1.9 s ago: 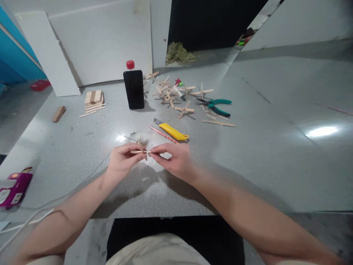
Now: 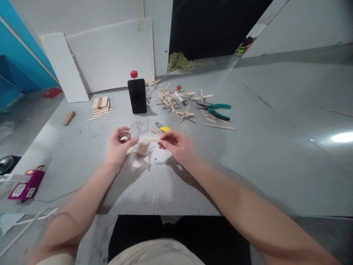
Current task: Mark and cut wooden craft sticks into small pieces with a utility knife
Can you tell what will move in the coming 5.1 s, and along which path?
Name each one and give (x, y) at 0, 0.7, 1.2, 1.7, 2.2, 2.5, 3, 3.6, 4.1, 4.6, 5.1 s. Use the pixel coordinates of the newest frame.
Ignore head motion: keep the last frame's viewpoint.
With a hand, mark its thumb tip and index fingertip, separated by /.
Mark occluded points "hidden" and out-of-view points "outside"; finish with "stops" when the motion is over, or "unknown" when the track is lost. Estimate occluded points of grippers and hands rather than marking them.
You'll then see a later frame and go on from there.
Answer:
thin metal file: hidden hidden hidden (155, 141) (153, 145) (153, 145) (152, 145) (152, 144) (169, 132) (180, 124) (193, 135)
wooden craft stick: (149, 141) (145, 146) (139, 135) (144, 144) (144, 148) (144, 148) (144, 147) (144, 147) (140, 143) (134, 152) (136, 153)
left hand: (139, 139)/(131, 131) (145, 144)/(147, 143) (134, 136)/(138, 138) (142, 143)/(144, 145) (146, 149)/(147, 147) (146, 149)/(147, 147) (146, 148)/(147, 149) (146, 146)/(147, 148) (139, 142)/(140, 141) (130, 146)/(130, 144) (132, 149)/(131, 146)
right hand: (159, 141)/(162, 140) (153, 149)/(154, 147) (169, 132)/(169, 130) (162, 143)/(160, 140) (157, 148)/(159, 145) (157, 148)/(160, 145) (156, 147)/(160, 145) (155, 146)/(159, 144) (165, 132)/(168, 133) (184, 125)/(188, 126) (195, 128)/(194, 126)

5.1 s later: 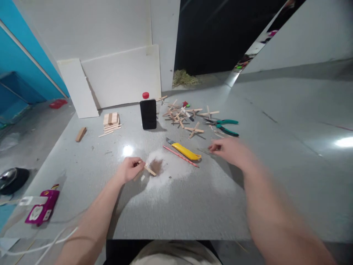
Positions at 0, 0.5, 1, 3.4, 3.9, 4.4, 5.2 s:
yellow utility knife: (184, 151) (184, 151) (184, 151) (184, 151) (181, 152) (186, 140) (187, 149)
thin metal file: (206, 152) (211, 154) (217, 157) stops
wooden craft stick: (106, 134) (106, 134) (106, 134) (112, 135) (156, 164) (172, 174) (169, 174)
left hand: (146, 166)/(144, 163) (145, 169)/(143, 164) (119, 144)/(115, 141) (112, 134)/(108, 131) (156, 163)/(156, 158) (167, 173)/(167, 167) (170, 176)/(170, 167)
right hand: (207, 144)/(206, 142) (192, 149)/(192, 143) (174, 164)/(172, 157) unknown

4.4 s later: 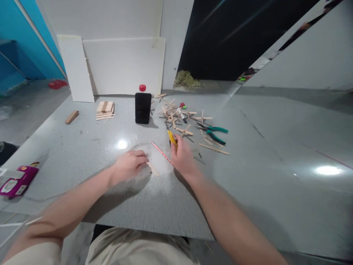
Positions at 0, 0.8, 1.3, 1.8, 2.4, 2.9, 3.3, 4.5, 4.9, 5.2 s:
yellow utility knife: (172, 138) (174, 147) stops
pink pencil: (163, 154) (160, 152) (204, 144) (195, 152) (178, 165) (157, 177) (150, 178) (160, 166) stops
wooden craft stick: (153, 169) (151, 170) hidden hidden (153, 170) (151, 176) (150, 171) (149, 156) (151, 152) (152, 148)
left hand: (149, 167)/(149, 162) (151, 170)/(152, 162) (152, 171)/(153, 162) (152, 173)/(154, 164) (156, 170)/(157, 161) (151, 166)/(153, 160) (151, 165)/(152, 159) (152, 170)/(152, 162) (151, 164)/(153, 158) (151, 165)/(153, 157)
right hand: (168, 145)/(170, 137) (161, 158)/(162, 152) (195, 148)/(198, 143) unknown

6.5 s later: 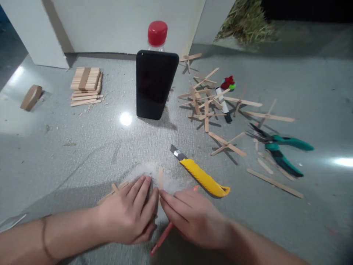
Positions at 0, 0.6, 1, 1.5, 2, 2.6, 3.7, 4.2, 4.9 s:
pink pencil: (172, 225) (174, 228) (174, 228) (174, 228) (179, 239) (181, 226) (179, 215) stops
wooden craft stick: (160, 185) (158, 189) (158, 188) (158, 190) (162, 195) (165, 196) (165, 197) (165, 197) (165, 193)
left hand: (154, 221)/(157, 191) (152, 211)/(158, 194) (154, 211)/(159, 192) (154, 206)/(160, 189) (156, 212)/(161, 196) (156, 207)/(164, 195) (159, 211)/(163, 195) (157, 212)/(162, 196) (157, 209)/(163, 192)
right hand: (169, 213)/(159, 201) (170, 214)/(162, 206) (171, 212)/(162, 204) (170, 214)/(162, 206) (171, 223)/(167, 220) (175, 211)/(171, 211) (173, 203)/(168, 194) stops

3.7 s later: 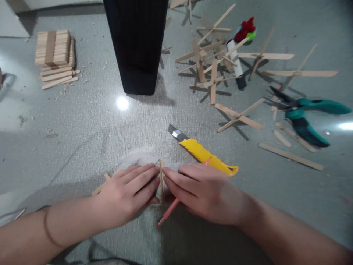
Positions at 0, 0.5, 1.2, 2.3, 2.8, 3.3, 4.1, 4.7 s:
pink pencil: (178, 201) (178, 201) (178, 201) (179, 201) (179, 201) (243, 224) (210, 223) (198, 223)
right hand: (171, 189)/(165, 179) (173, 189)/(166, 179) (172, 189)/(165, 178) (173, 190)/(165, 180) (171, 189)/(165, 179) (268, 218)/(208, 197) (175, 182)/(169, 186) (174, 183)/(163, 182)

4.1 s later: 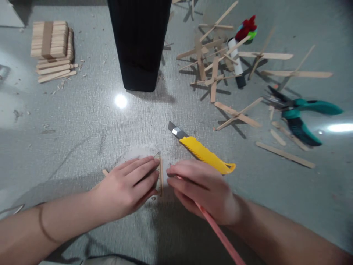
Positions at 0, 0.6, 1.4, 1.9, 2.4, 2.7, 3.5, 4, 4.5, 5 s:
pink pencil: (208, 218) (196, 218) (198, 218) (198, 219) (209, 219) (232, 214) (241, 214) stops
right hand: (174, 179)/(168, 183) (173, 180)/(162, 179) (173, 180)/(163, 181) (172, 179)/(164, 180) (176, 180)/(166, 180) (177, 183)/(176, 186) (176, 181)/(181, 187) stops

